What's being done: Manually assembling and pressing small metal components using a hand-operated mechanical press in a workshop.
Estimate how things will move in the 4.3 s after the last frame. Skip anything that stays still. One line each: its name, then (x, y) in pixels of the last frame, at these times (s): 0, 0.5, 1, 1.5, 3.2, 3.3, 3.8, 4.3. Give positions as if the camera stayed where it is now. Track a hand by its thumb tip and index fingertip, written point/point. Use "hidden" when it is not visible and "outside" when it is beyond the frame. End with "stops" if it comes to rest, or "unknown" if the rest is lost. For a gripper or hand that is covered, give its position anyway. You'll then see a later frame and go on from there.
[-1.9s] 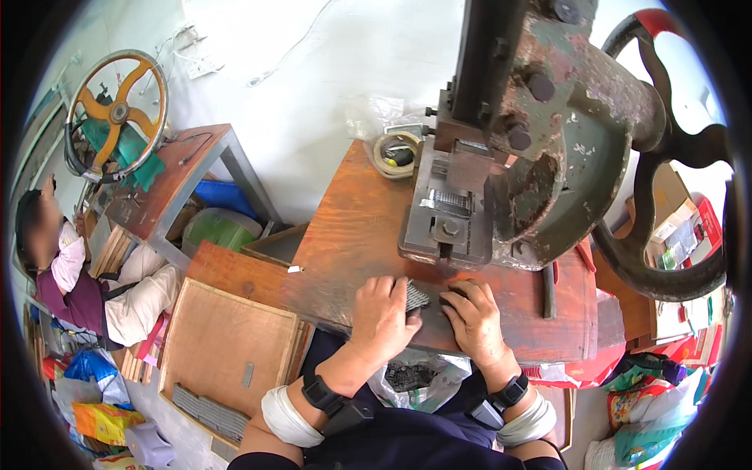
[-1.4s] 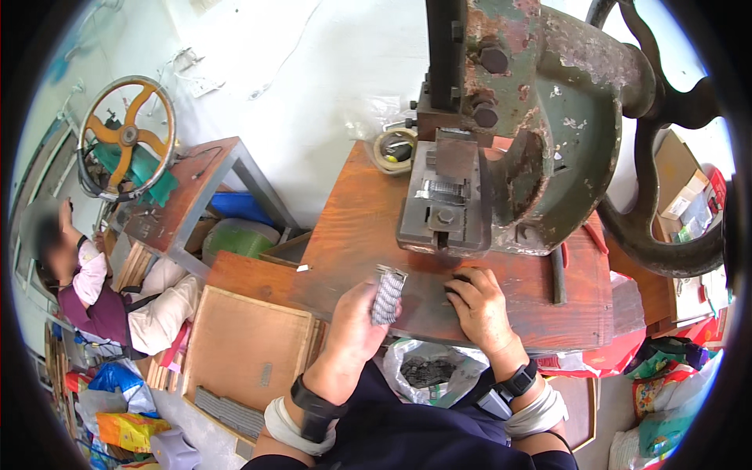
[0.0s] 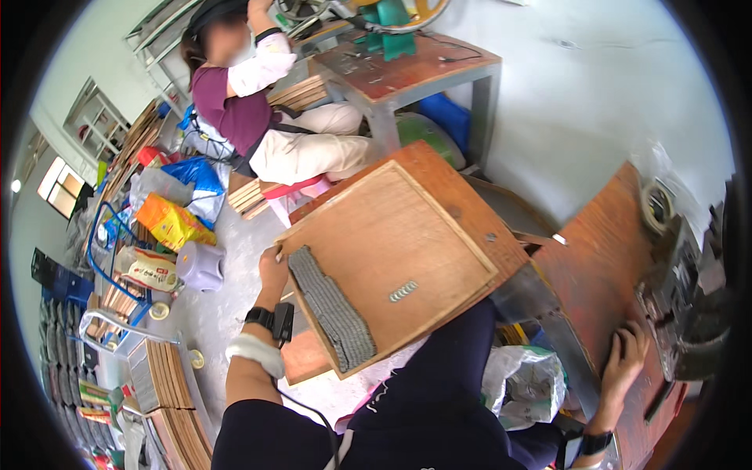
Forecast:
bundle of small metal strips: hidden (301, 254) (303, 247) (550, 218) (675, 277) stops
left hand: (284, 255)/(278, 243) (297, 265)/(301, 247) (306, 257)/(301, 246) (552, 218)/(550, 214) (663, 262)/(670, 256) (663, 254)/(668, 248) (665, 256)/(671, 244) (664, 262)/(676, 255)
right hand: (620, 340)/(622, 335) (622, 341)/(623, 334) (624, 344)/(625, 336) (602, 340)/(608, 334) (673, 288)/(693, 283) (669, 288)/(694, 279) (668, 297)/(689, 285) (668, 284)/(692, 275)

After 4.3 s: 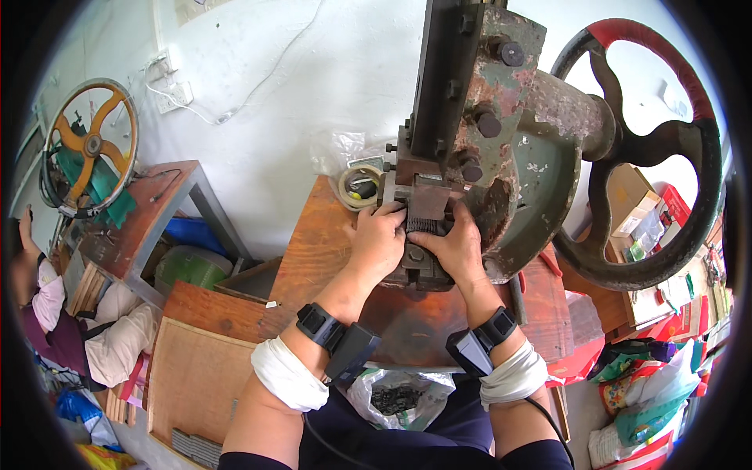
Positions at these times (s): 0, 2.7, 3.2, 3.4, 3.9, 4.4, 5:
bundle of small metal strips: (424, 224) (423, 223) (418, 227) (398, 206) (380, 317) (383, 322) (359, 317)
left hand: (396, 226)/(405, 208) (442, 236)/(403, 214) (426, 226)/(406, 217) (409, 223)/(389, 215) (371, 329)/(363, 303) (388, 343)/(362, 293) (341, 305)/(363, 300)

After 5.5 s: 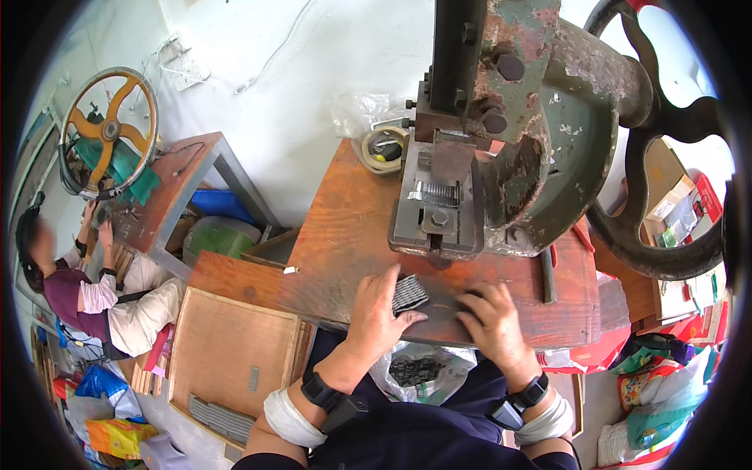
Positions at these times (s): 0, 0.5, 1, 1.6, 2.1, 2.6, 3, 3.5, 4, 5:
bundle of small metal strips: (408, 294) (403, 296) (385, 290) (391, 364) (201, 408) hidden hidden hidden hidden hidden
bundle of small metal strips: hidden hidden hidden hidden hidden (202, 406) (202, 406) (201, 401) (283, 263) (435, 188)
left hand: (418, 314)/(400, 266) (405, 312)/(383, 259) (387, 287)/(389, 273) (397, 365)/(390, 363) (200, 405)/(195, 399) (208, 414)/(197, 398) (206, 414)/(198, 398) (205, 407)/(197, 397) (287, 281)/(282, 270) (419, 180)/(425, 170)
right hand: (461, 317)/(461, 297) (415, 347)/(401, 302) (453, 318)/(462, 293) (452, 308)/(455, 292) (493, 292)/(488, 281) (499, 286)/(496, 277) (501, 285)/(496, 276) (500, 288)/(496, 278) (464, 306)/(464, 297) (465, 250)/(474, 233)

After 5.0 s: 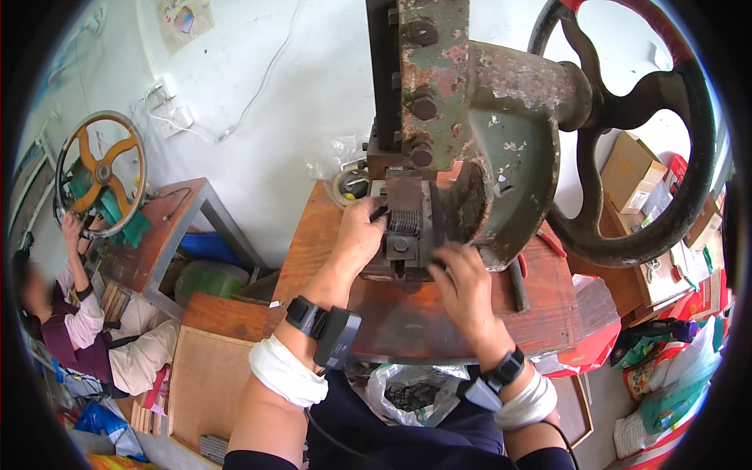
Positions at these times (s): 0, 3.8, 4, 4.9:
bundle of small metal strips: (402, 220) (341, 261) (372, 314) (384, 323)
left hand: (386, 214)/(391, 204) (341, 267)/(334, 260) (367, 326)/(355, 306) (381, 346)/(358, 295)

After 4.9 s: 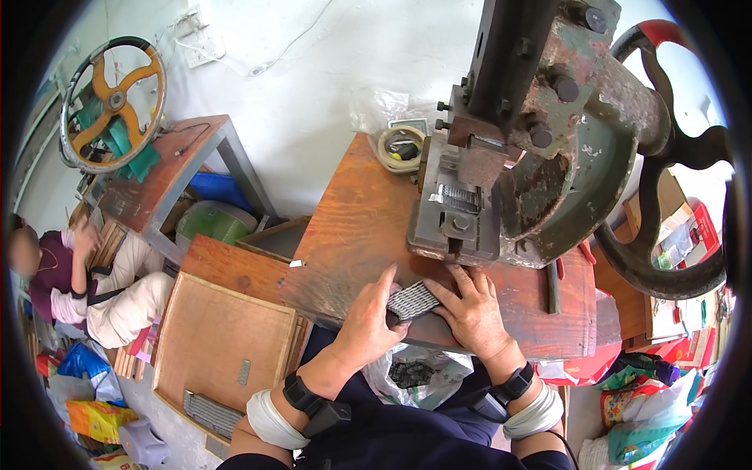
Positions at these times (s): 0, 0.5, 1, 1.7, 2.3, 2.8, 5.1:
bundle of small metal strips: (414, 301) (387, 300) (404, 373) (194, 404) hidden hidden hidden
bundle of small metal strips: hidden hidden hidden hidden (194, 397) (183, 377) (460, 184)
left hand: (405, 325)/(393, 267) (382, 285)/(395, 284) (403, 354)/(411, 361) (198, 406)/(188, 398) (201, 406)/(190, 392) (191, 379)/(186, 371) (472, 189)/(453, 180)
right hand: (434, 316)/(424, 287) (451, 306)/(453, 283) (446, 300)/(447, 285) (477, 291)/(471, 280) (482, 287)/(476, 276) (468, 299)/(465, 287) (439, 320)/(442, 298)

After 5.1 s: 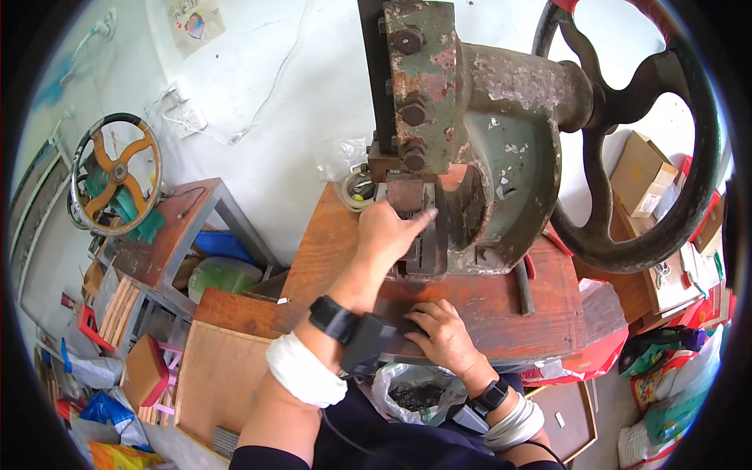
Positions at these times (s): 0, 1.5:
left hand: (418, 214)/(403, 209) (394, 224)/(400, 208)
right hand: (412, 336)/(409, 316) (416, 234)/(429, 201)

